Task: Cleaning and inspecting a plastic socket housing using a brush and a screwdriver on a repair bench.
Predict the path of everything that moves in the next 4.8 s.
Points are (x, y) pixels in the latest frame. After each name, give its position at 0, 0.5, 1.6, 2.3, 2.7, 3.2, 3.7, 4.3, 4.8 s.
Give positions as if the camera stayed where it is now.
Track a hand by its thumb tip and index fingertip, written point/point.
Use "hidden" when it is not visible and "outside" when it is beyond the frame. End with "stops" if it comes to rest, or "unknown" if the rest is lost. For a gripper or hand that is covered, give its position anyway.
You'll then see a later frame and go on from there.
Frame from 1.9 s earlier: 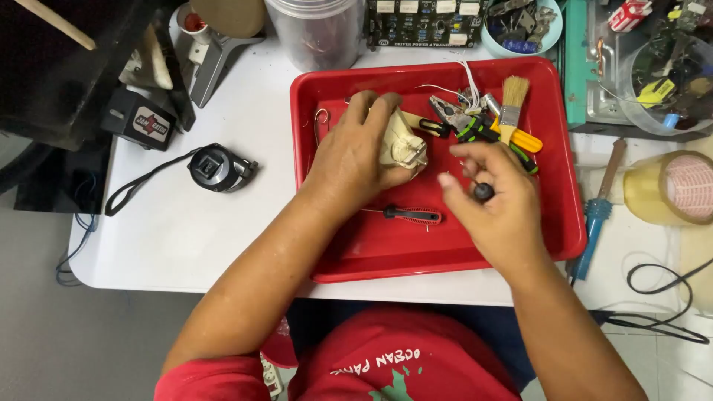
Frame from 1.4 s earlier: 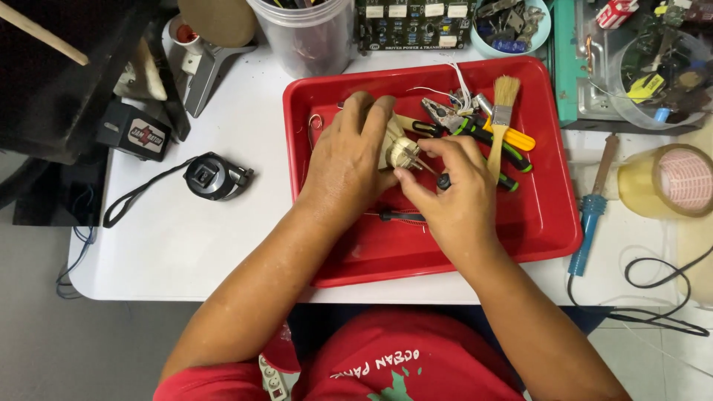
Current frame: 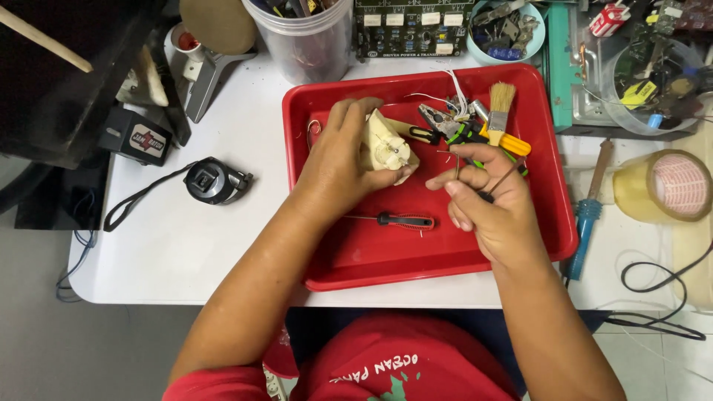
screwdriver with red and black handle: (492, 189) (486, 192) (481, 196) (481, 198) (481, 198) (493, 192) (491, 190) (489, 188) (462, 186)
small U-shaped metal clip: (455, 166) (453, 169) (445, 168) (446, 170) (446, 170) (457, 168) (453, 180) (454, 181) hidden
left hand: (404, 178)/(381, 101) (407, 183)/(389, 103) (405, 188)/(386, 107) stops
right hand: (450, 187)/(453, 152) (450, 190)/(453, 154) (452, 184)/(445, 161) (452, 184)/(444, 161) (452, 185)/(444, 161) (457, 185)/(456, 153) (459, 181)/(449, 172) (458, 180)/(447, 177) (447, 185)/(451, 183)

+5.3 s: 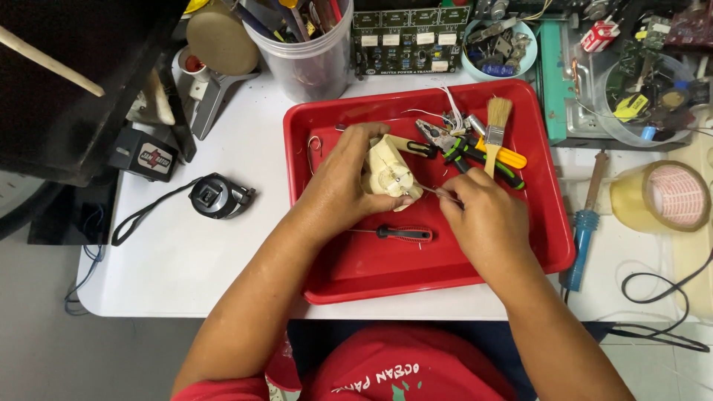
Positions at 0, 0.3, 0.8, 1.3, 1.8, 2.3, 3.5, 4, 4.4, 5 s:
cream plastic socket adapter: (390, 172) (380, 161) (333, 130) (329, 127) (332, 127) (339, 134) (345, 135) (360, 146) (380, 152) (423, 178)
screwdriver with red and black handle: (450, 198) (455, 197) (406, 218) (402, 209) (431, 190) (470, 181) (464, 125) (474, 155) (450, 212) (464, 234)
left hand: (404, 206)/(388, 128) (399, 193)/(371, 115) (310, 116)/(331, 98) (302, 112)/(338, 93) (311, 109)/(345, 97) (314, 101)/(375, 135) (328, 103)/(383, 137) (344, 116)/(372, 158) (372, 124)/(386, 166) (367, 191)/(383, 201)
right hand: (442, 197)/(447, 191) (448, 196)/(450, 191) (419, 218)/(425, 214) (410, 204)/(415, 203) (440, 189)/(441, 176) (467, 169)/(464, 167) (458, 132)/(469, 126) (449, 144)/(449, 132) (401, 219)/(427, 158) (414, 215)/(428, 181)

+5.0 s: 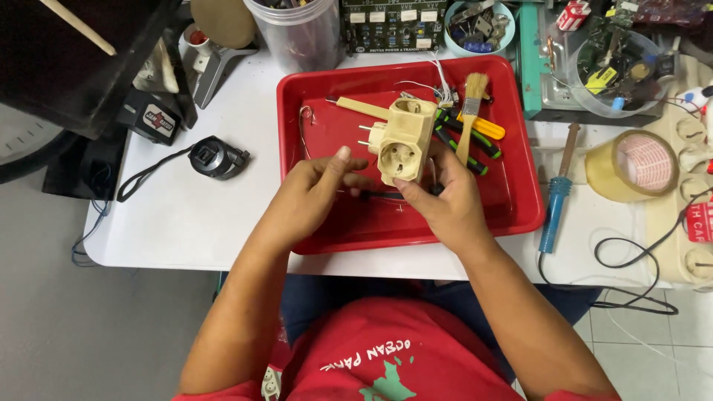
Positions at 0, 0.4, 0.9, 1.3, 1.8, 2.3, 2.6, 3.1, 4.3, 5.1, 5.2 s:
cream plastic socket adapter: (402, 141) (400, 145) (404, 145) (403, 144) (379, 154) (357, 150) (357, 150) (360, 155) (378, 173) stops
screwdriver with red and black handle: (435, 185) (431, 190) (435, 185) (425, 186) (413, 193) (401, 176) (418, 186) stops
wooden paintbrush with green tip: (469, 123) (469, 123) (469, 123) (469, 123) (469, 123) (469, 123) (469, 123) (492, 107) (476, 191) (466, 196) (453, 209)
left hand: (347, 150)/(367, 166) (359, 164)/(362, 144) (368, 169)/(368, 144) (373, 175)/(368, 143) (364, 163)/(359, 142) (334, 152)/(344, 134) (351, 170)/(337, 131) (365, 181)/(338, 137) (386, 204)/(360, 150) (393, 206)/(363, 148) (393, 204)/(360, 147)
right hand: (394, 177)/(407, 145) (394, 178)/(401, 155) (399, 168)/(403, 160) (388, 181)/(404, 144) (381, 195)/(398, 152) (415, 184)/(418, 178) (430, 157)/(442, 138) (478, 147)/(482, 125) (487, 201)/(482, 186) (478, 205)/(470, 193) (451, 223)/(444, 206)

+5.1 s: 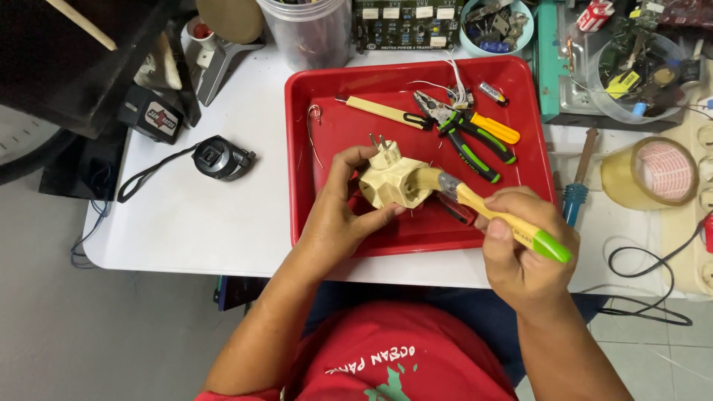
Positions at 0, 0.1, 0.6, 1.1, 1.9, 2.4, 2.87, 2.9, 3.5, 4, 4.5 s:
cream plastic socket adapter: (393, 178) (394, 177) (398, 184) (395, 181) (394, 180) (354, 167) (372, 171) (372, 170) (391, 171) (404, 181) (399, 178)
wooden paintbrush with green tip: (490, 212) (478, 225) (484, 220) (548, 215) (528, 135) (499, 142) stops
left hand: (405, 212)/(374, 152) (404, 210)/(371, 150) (411, 217)/(387, 155) (406, 210)/(373, 142) (405, 209)/(373, 154) (317, 148)/(361, 133) (346, 150)/(411, 161) (349, 151)/(414, 166) (355, 166)/(424, 171) (373, 171)/(412, 167) (378, 174)/(402, 158)
right hand: (498, 217)/(488, 203) (469, 236)/(460, 217) (482, 216)/(472, 208) (571, 217)/(543, 199) (517, 167)/(518, 137) (473, 188)/(486, 153) (445, 216)/(450, 168) (440, 222)/(444, 171) (403, 203)/(413, 156) (393, 207)/(420, 160) (388, 204)/(413, 167)

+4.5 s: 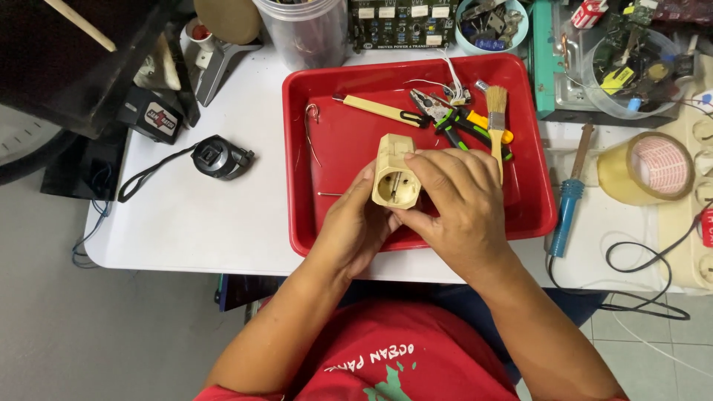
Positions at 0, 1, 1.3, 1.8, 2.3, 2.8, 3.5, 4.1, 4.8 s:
cream plastic socket adapter: (396, 173) (324, 142) (339, 150) (358, 158) (360, 165) (367, 168) (367, 174) stops
screwdriver with red and black handle: (436, 194) (436, 194) (421, 189) (444, 172) (424, 191) (405, 191) (388, 187) (387, 183) (384, 188)
left hand: (375, 168)/(399, 153) (313, 140)/(310, 128) (334, 155)/(324, 137) (359, 169)/(341, 144) (381, 185)/(338, 149) (384, 183)/(347, 154) (392, 189)/(347, 167) (395, 191)/(347, 163) (396, 197)/(344, 162)
right hand: (385, 198)/(409, 160) (433, 196)/(429, 170) (426, 205)/(430, 188) (448, 182)/(444, 166) (429, 193)/(415, 187) (417, 199)/(399, 177) (416, 214)/(390, 182) (418, 215)/(394, 185) (415, 224)/(390, 191)

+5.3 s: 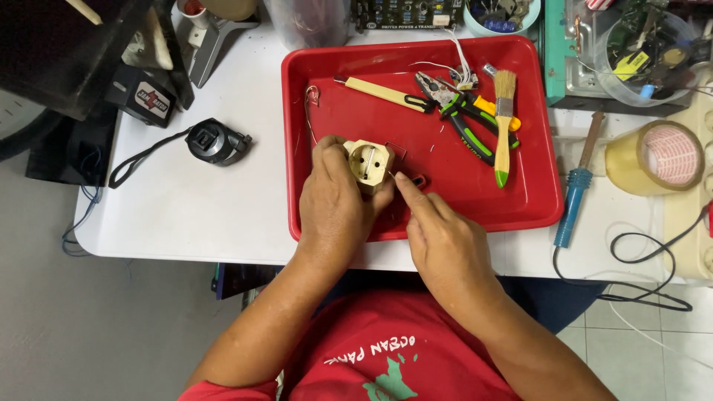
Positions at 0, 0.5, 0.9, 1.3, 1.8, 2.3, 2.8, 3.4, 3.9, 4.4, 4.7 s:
cream plastic socket adapter: (369, 166) (371, 165) (376, 166) (382, 166) (381, 157) (378, 159) (379, 157) (381, 169) (390, 168) (386, 162) (386, 162)
screwdriver with red and black handle: (392, 176) (393, 174) (396, 178) (400, 181) (406, 164) hidden hidden hidden hidden (407, 199) (418, 192)
left hand: (393, 186)/(347, 160) (390, 189)/(351, 158) (394, 190)/(358, 159) (395, 191)/(365, 149) (402, 185)/(361, 147) (392, 175)/(379, 155) (396, 174)/(382, 161) (388, 172)/(369, 147) (387, 162)/(387, 148) (386, 158)/(384, 141) (385, 158)/(382, 143)
right hand: (417, 211)/(395, 177) (423, 201)/(392, 175) (430, 198)/(401, 179) (438, 190)/(408, 181) (435, 184)/(405, 166) (425, 196)/(395, 165) (431, 199)/(399, 164) (423, 195)/(394, 153) (421, 194)/(395, 159) (421, 222)/(395, 183) (427, 213)/(405, 173)

